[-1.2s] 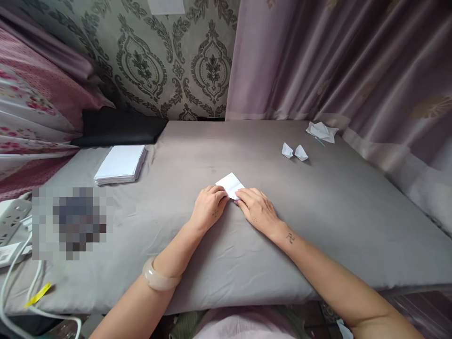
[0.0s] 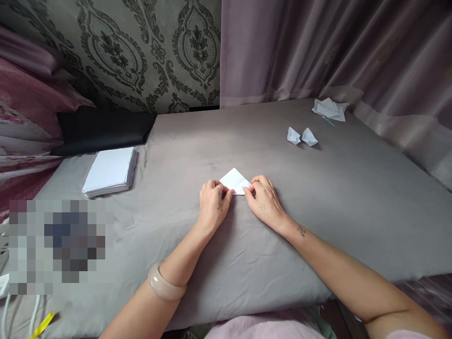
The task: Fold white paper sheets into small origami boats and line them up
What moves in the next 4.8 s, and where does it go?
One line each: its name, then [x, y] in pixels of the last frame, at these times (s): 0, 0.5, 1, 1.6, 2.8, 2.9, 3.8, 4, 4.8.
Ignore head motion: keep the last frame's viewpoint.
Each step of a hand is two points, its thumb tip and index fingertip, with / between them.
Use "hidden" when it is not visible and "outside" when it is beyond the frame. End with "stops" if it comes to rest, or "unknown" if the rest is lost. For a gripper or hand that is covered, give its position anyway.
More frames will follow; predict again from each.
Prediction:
left hand: [231, 191]/[229, 195] [231, 190]/[228, 196] [231, 190]/[228, 196] [229, 199]/[237, 198] [214, 190]/[228, 178] [211, 190]/[223, 185] [229, 193]/[225, 198] [227, 191]/[225, 196] [225, 190]/[223, 195]
right hand: [246, 189]/[249, 195] [245, 188]/[249, 194] [245, 188]/[248, 194] [246, 198]/[237, 198] [236, 203]/[233, 192] [237, 200]/[231, 191] [239, 195]/[237, 197] [238, 193]/[237, 197] [237, 191]/[240, 197]

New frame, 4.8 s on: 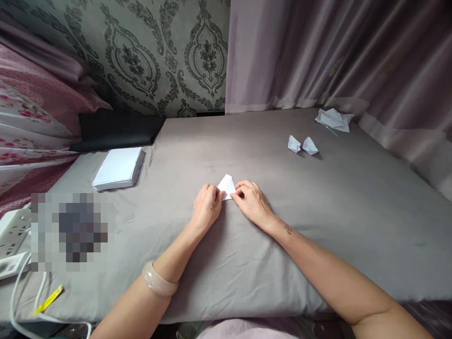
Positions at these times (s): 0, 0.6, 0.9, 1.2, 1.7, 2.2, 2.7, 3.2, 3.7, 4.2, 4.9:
folded white paper sheet: [227, 186] [228, 186] [228, 187] [226, 187] [224, 190] [232, 189] [238, 191] stops
left hand: [221, 192]/[220, 198] [225, 195]/[230, 192] [224, 200]/[229, 200] [217, 208]/[227, 198] [220, 196]/[214, 191] [227, 192]/[226, 188] [231, 190]/[233, 186] stops
right hand: [233, 194]/[235, 200] [239, 195]/[229, 194] [245, 199]/[230, 190] [236, 211]/[229, 196] [230, 196]/[223, 186] [238, 191]/[238, 183] [244, 192]/[239, 182] [245, 192]/[239, 183] [246, 191]/[240, 183] [246, 192]/[239, 183] [245, 192]/[240, 187]

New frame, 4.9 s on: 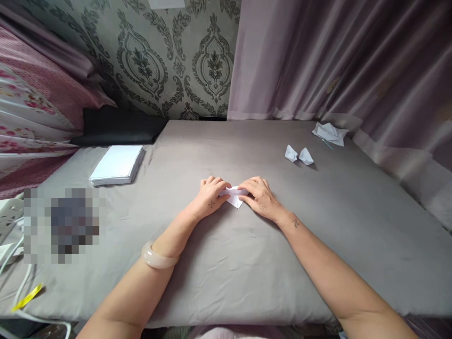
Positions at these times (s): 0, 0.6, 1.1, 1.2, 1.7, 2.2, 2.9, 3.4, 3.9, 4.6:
folded white paper sheet: [234, 196] [235, 195] [236, 195] [236, 195] [234, 194] [236, 194] [236, 199] [238, 187] [234, 193] [233, 192]
left hand: [227, 195]/[231, 190] [227, 193]/[228, 197] [223, 198]/[227, 202] [222, 204]/[225, 207] [225, 209]/[230, 209] [232, 197]/[224, 197] [233, 200]/[233, 194] [231, 193]/[234, 193] [229, 199]/[228, 201] [224, 194]/[220, 198]
right hand: [240, 197]/[237, 191] [244, 192]/[239, 194] [249, 196]/[243, 199] [251, 198]/[245, 201] [238, 206]/[233, 192] [243, 194]/[244, 193] [244, 199]/[237, 189] [249, 188]/[241, 190] [243, 198]/[242, 200] [245, 191]/[247, 200]

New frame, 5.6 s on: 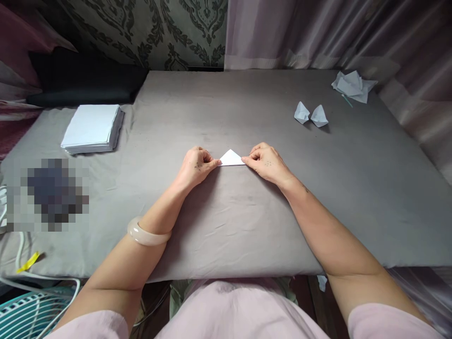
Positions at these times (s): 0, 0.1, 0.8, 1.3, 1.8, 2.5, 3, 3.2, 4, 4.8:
folded white paper sheet: [230, 159] [230, 159] [233, 157] [232, 160] [236, 157] [242, 166] [242, 165] [241, 167] [245, 177] [246, 186]
left hand: [220, 161]/[212, 167] [220, 162]/[212, 167] [222, 177]/[230, 168] [228, 169]/[221, 170] [229, 160]/[230, 164] [239, 159]/[243, 158] [241, 161]/[247, 156] [241, 161]/[247, 155] [246, 164]/[248, 159] [237, 160]/[240, 167]
right hand: [244, 158]/[250, 167] [243, 159]/[250, 167] [231, 178]/[225, 168] [244, 163]/[245, 167] [245, 162]/[238, 158] [252, 159]/[250, 159] [250, 162]/[240, 151] [247, 162]/[238, 151] [244, 158]/[244, 168] [242, 163]/[238, 164]

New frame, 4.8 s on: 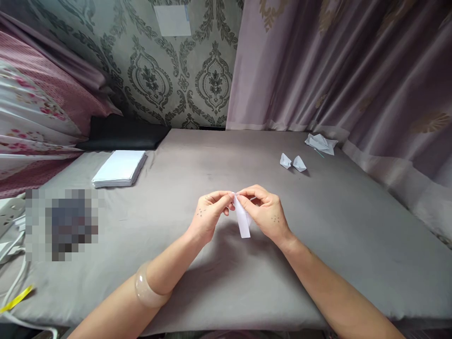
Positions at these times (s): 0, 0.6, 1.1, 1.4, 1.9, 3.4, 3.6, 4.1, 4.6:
folded white paper sheet: [242, 217] [234, 221] [243, 219] [250, 217] [245, 187] [236, 198] [237, 199] [240, 207] [240, 212]
left hand: [235, 195]/[237, 201] [232, 195]/[230, 203] [237, 197]/[237, 201] [233, 202]/[240, 195] [233, 197]/[233, 199] [239, 196]/[244, 195] [240, 197]/[245, 195] [243, 199]/[244, 195] [237, 194]/[238, 194]
right hand: [239, 197]/[236, 198] [238, 207]/[229, 208] [235, 199]/[235, 204] [239, 198]/[241, 202] [249, 186]/[244, 192] [241, 197]/[234, 191] [241, 196]/[234, 193] [242, 195]/[237, 200] [239, 194]/[237, 197]

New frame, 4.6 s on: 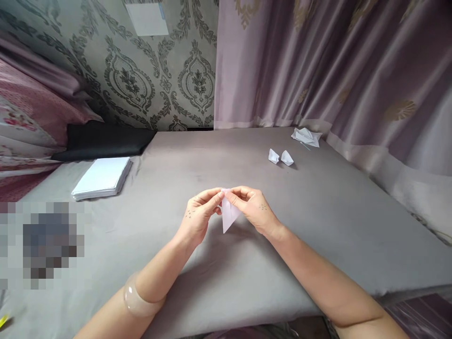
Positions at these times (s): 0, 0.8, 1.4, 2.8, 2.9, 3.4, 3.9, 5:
folded white paper sheet: [229, 211] [227, 220] [227, 216] [233, 206] [233, 206] [233, 206] [233, 205] [224, 199]
left hand: [224, 194]/[226, 193] [221, 198]/[221, 203] [224, 194]/[223, 200] [230, 202]/[228, 195] [230, 202]/[229, 195] [230, 202]/[229, 195] [232, 204]/[230, 197] [219, 204]/[223, 193]
right hand: [226, 193]/[225, 196] [227, 201]/[221, 206] [223, 196]/[221, 202] [231, 189]/[230, 195] [231, 188]/[230, 194] [233, 188]/[230, 192] [229, 188]/[226, 191] [230, 199]/[225, 189]

